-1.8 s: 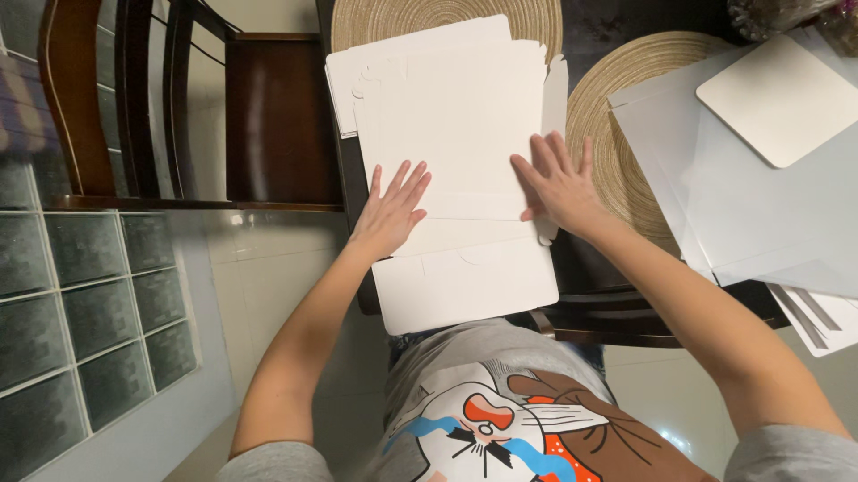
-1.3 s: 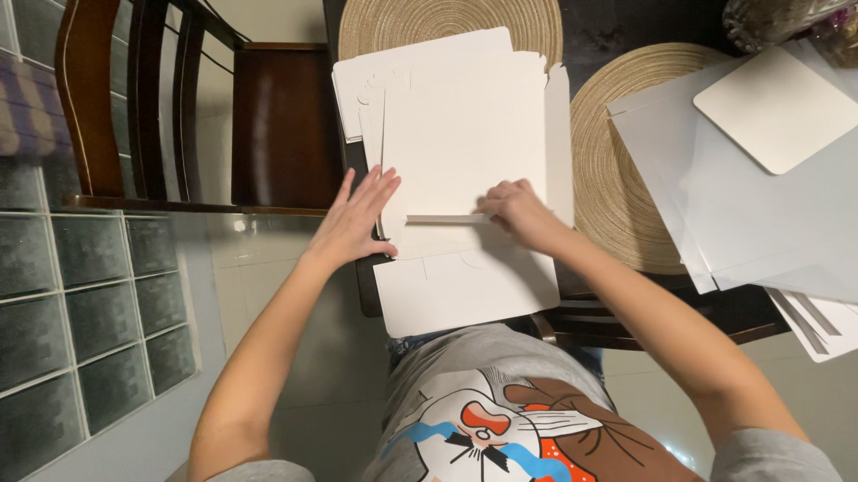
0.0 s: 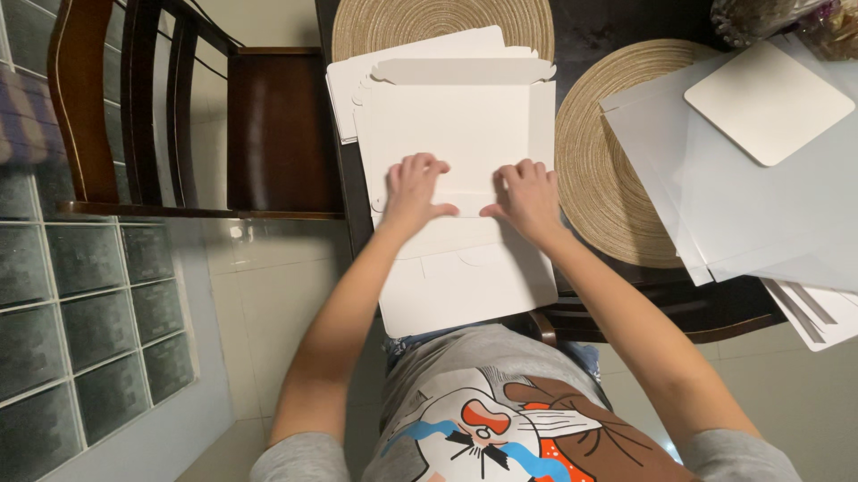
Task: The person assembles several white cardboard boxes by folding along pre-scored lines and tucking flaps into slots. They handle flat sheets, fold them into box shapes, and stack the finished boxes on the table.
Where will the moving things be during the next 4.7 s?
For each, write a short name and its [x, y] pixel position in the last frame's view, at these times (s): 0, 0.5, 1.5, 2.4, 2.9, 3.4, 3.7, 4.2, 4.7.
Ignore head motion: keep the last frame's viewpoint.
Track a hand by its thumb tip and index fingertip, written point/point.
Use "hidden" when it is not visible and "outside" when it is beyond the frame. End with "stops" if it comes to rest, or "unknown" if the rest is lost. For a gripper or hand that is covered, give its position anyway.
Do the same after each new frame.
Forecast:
white cardboard box blank: [459, 139] [460, 133] [477, 157] [473, 142] [476, 144] [477, 140] stops
left hand: [457, 215]/[446, 170] [415, 221]/[383, 141] [427, 231]/[440, 216] [417, 215]/[397, 155] [392, 232]/[398, 210] [413, 213]/[397, 209] [408, 211]/[396, 214] [422, 215]/[413, 215] [416, 219]/[404, 206]
right hand: [482, 215]/[500, 179] [506, 214]/[501, 159] [476, 248]/[464, 220] [497, 229]/[501, 187] [448, 221]/[436, 204] [448, 222]/[432, 213] [450, 222]/[433, 212] [448, 223]/[427, 211] [449, 221]/[423, 212]

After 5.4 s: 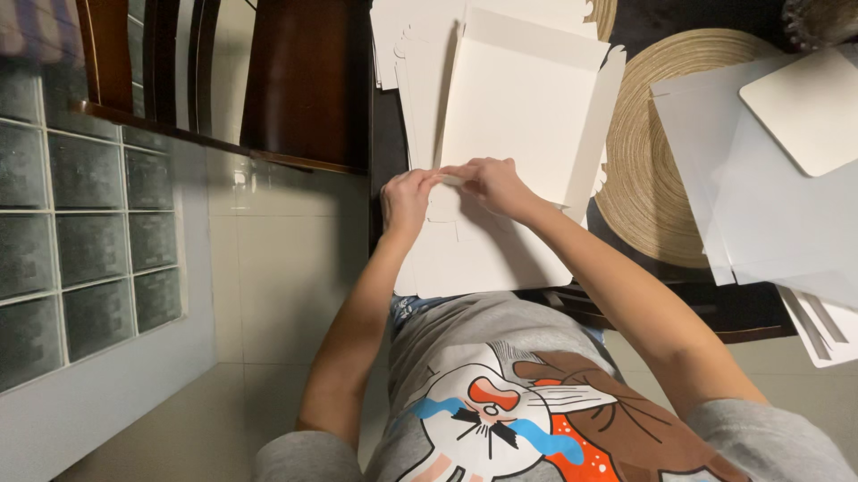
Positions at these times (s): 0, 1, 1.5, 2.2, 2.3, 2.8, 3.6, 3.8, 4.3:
white cardboard box blank: [526, 110] [480, 88] [482, 88] [467, 139] [469, 144] [465, 146] [458, 165] [467, 171] [469, 168]
left hand: [437, 177]/[431, 172] [497, 189]/[498, 174] [501, 179]/[494, 176] [493, 204]/[501, 172] [494, 194]/[508, 141] [497, 195]/[509, 115] [402, 85]/[398, 50] [402, 90]/[410, 68] [392, 90]/[406, 88]
right hand: [471, 189]/[443, 169] [548, 202]/[550, 177] [535, 180]/[564, 154] [563, 111]/[582, 74] [559, 110]/[572, 68] [558, 121]/[547, 103] [526, 122]/[512, 81] [517, 126]/[505, 78] [513, 125]/[510, 78]

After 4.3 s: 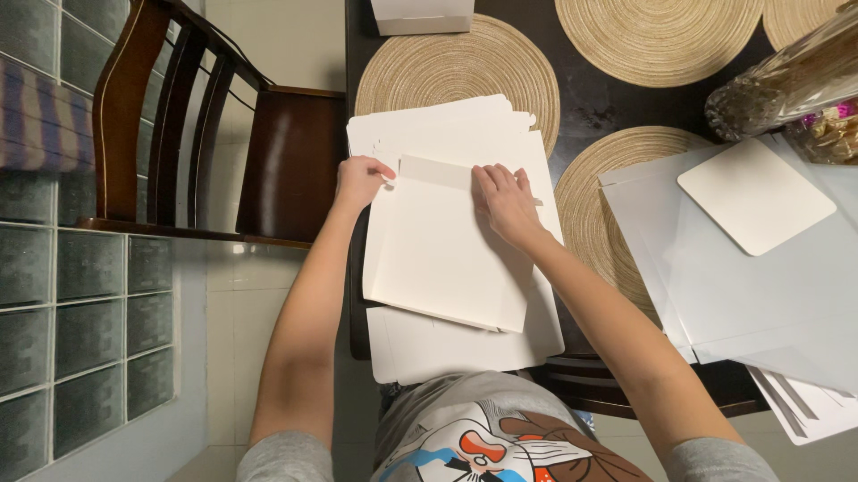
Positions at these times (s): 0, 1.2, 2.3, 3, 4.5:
white cardboard box blank: [448, 244] [495, 172] [493, 179] [462, 167] [460, 165]
left hand: [377, 177]/[389, 175] [445, 255]/[444, 251] [450, 248]/[446, 244] [492, 243]/[493, 235] [483, 232]/[480, 230]
right hand: [485, 206]/[479, 168] [490, 230]/[485, 226] [474, 245]/[462, 237] [520, 248]/[524, 242] [507, 246]/[504, 240]

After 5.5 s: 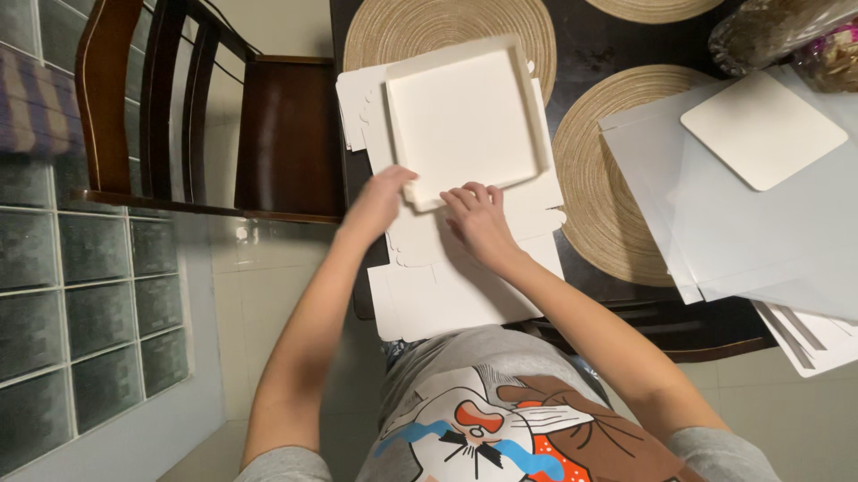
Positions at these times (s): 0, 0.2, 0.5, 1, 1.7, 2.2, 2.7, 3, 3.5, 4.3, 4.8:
white cardboard box blank: [465, 123] [456, 115] [450, 117] [464, 122] [433, 136] [475, 140] outside outside [662, 39] stops
white cardboard box blank: [442, 228] [442, 228] [442, 228] [442, 228] [442, 228] [442, 228] [442, 228] [442, 228] [535, 100] [480, 146] [474, 152]
left hand: [392, 194]/[416, 175] [446, 209]/[447, 200] [463, 191]/[460, 192] [467, 188]/[461, 192] [454, 192]/[454, 189] [419, 226]/[399, 171] [488, 146]/[464, 79] [473, 141]/[466, 98] [406, 189]/[384, 169] [418, 236]/[383, 218] [432, 235]/[419, 216]
right hand: [454, 225]/[445, 195] [462, 216]/[466, 210] [487, 218]/[491, 214] [486, 205]/[493, 207] [481, 193]/[478, 188] [500, 214]/[509, 193] [615, 94]/[606, 101] [660, 35]/[628, 54] [563, 152]/[568, 140] [549, 215]/[571, 202] [534, 221]/[567, 198]

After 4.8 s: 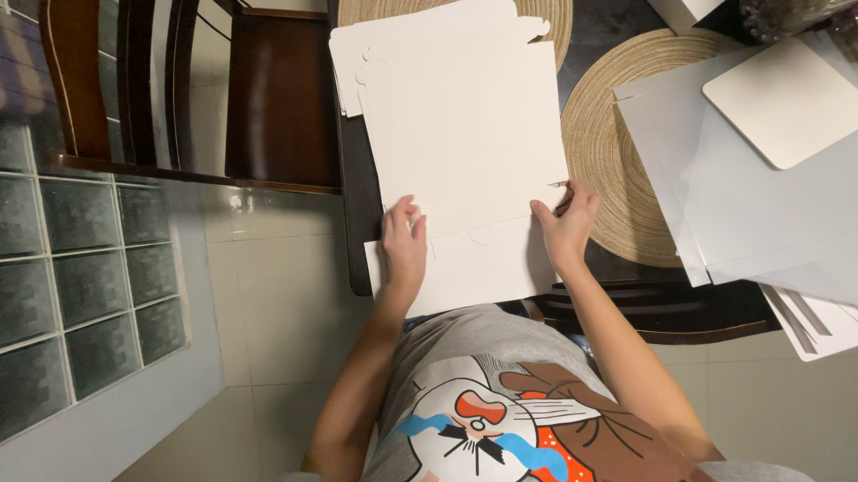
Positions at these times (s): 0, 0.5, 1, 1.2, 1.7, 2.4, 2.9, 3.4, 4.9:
white cardboard box blank: [459, 134] [462, 135] [458, 129] [452, 128] [447, 125] [449, 111] [447, 100] [443, 93] [447, 75]
left hand: [422, 218]/[409, 198] [417, 216]/[415, 201] [427, 210]/[407, 190] [419, 214]/[403, 193] [413, 219]/[409, 191] [405, 216]/[409, 191] [409, 174]/[401, 175] [402, 178]/[381, 178] [398, 187]/[377, 116]
right hand: [531, 206]/[567, 182] [532, 205]/[565, 189] [541, 195]/[556, 182] [519, 190]/[524, 177] [501, 211]/[507, 175] [510, 194]/[500, 176] [503, 167]/[499, 160] [495, 183]/[514, 172] [480, 169]/[463, 160]

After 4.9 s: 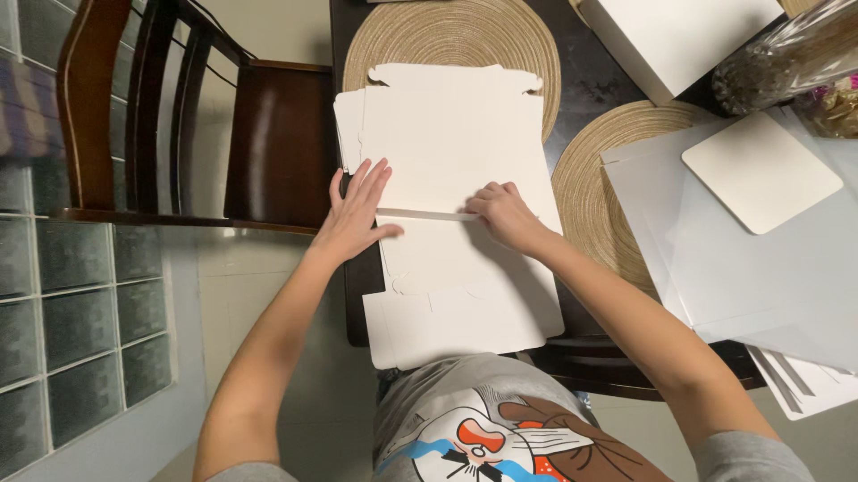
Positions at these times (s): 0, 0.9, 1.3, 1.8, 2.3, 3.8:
white cardboard box blank: [453, 143] [492, 114] [491, 123] [465, 164] [465, 154] [464, 183]
left hand: [403, 235]/[386, 170] [425, 210]/[404, 180] [440, 211]/[416, 162] [453, 253]/[456, 230] [471, 222]/[452, 172] [441, 270]/[444, 240]
right hand: [480, 219]/[465, 210] [520, 214]/[517, 197] [562, 190]/[561, 169] [508, 262]/[516, 219] [490, 225]/[502, 190] [487, 283]/[480, 240]

